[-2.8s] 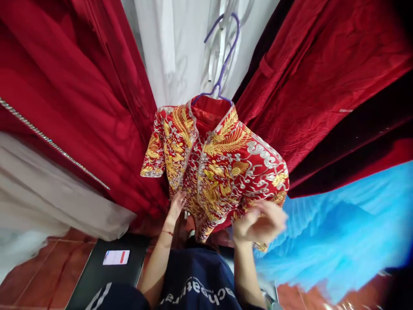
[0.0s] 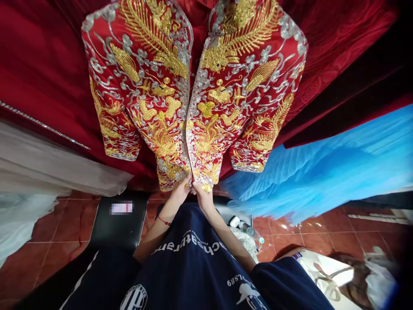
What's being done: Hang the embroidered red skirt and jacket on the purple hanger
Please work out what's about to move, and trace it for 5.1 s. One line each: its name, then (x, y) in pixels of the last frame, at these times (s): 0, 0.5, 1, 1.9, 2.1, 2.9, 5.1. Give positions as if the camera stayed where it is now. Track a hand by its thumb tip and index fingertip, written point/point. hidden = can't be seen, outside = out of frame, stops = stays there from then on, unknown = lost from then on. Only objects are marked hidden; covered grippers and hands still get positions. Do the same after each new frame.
red and gold embroidered jacket: (192, 99) (189, 99) (184, 98) (188, 101) (187, 98) (189, 96) (193, 93)
right hand: (193, 182)/(198, 185) (201, 177)/(204, 180) (200, 176)/(205, 182) unknown

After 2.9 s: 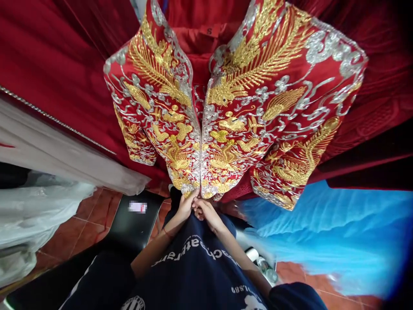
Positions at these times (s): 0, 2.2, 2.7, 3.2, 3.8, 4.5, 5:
red and gold embroidered jacket: (205, 112) (193, 120) (201, 138) (194, 124) (182, 116) (191, 126) (171, 120)
right hand: (195, 196)/(194, 205) (202, 97)/(202, 86) (202, 94)/(198, 83) (232, 97)/(227, 70) (278, 17)/(286, 53) (243, 69)/(250, 70) (199, 86)/(199, 94)

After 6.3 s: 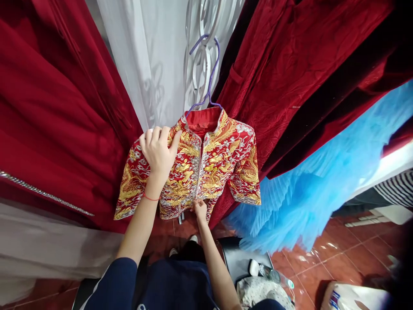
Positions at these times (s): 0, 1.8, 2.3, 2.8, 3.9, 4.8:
red and gold embroidered jacket: (197, 165) (193, 154) (192, 155) (192, 157) (201, 161) (212, 155)
left hand: (180, 131)/(173, 133) (183, 200)/(185, 199) (184, 206)/(185, 205) (184, 208)/(181, 209) (129, 151)/(131, 129) (108, 78)/(112, 86)
right hand: (193, 195)/(194, 193) (190, 201)/(189, 206) (191, 205)/(188, 210) unknown

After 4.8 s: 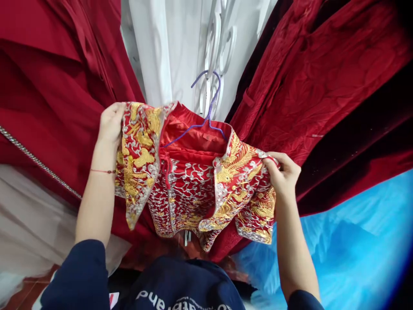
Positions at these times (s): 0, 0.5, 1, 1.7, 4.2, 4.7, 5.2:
red and gold embroidered jacket: (219, 177) (239, 190) (252, 200) (225, 268) hidden hidden outside
left hand: (130, 105)/(133, 110) (149, 132)/(157, 135) (154, 153)/(151, 148) (186, 231)/(190, 219) unknown
right hand: (262, 157)/(262, 155) (262, 150)/(259, 156) (294, 169)/(290, 172) (237, 253)/(233, 254) unknown

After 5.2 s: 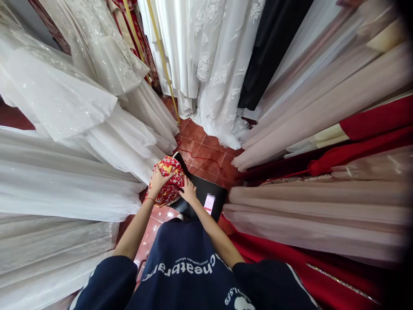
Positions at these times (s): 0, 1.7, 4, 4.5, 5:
right hand: (180, 192)/(184, 176) (240, 284)/(240, 282) unknown

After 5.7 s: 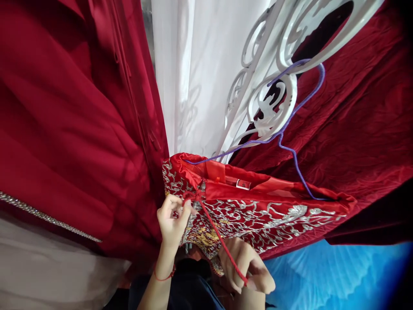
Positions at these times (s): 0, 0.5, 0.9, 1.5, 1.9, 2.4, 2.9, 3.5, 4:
red embroidered drawstring skirt: (232, 220) (233, 216) (231, 216) (238, 210) (238, 215) (225, 220) (227, 214) (240, 218) (236, 218)
left hand: (190, 202)/(183, 209) (187, 203)/(194, 193) (147, 192)/(153, 209) (174, 208)/(176, 204) (197, 207)/(196, 193) (130, 205)/(147, 211) (86, 214)/(105, 208) (206, 176)/(209, 160) (200, 174)/(204, 169)
right hand: (245, 286)/(243, 290) outside unknown

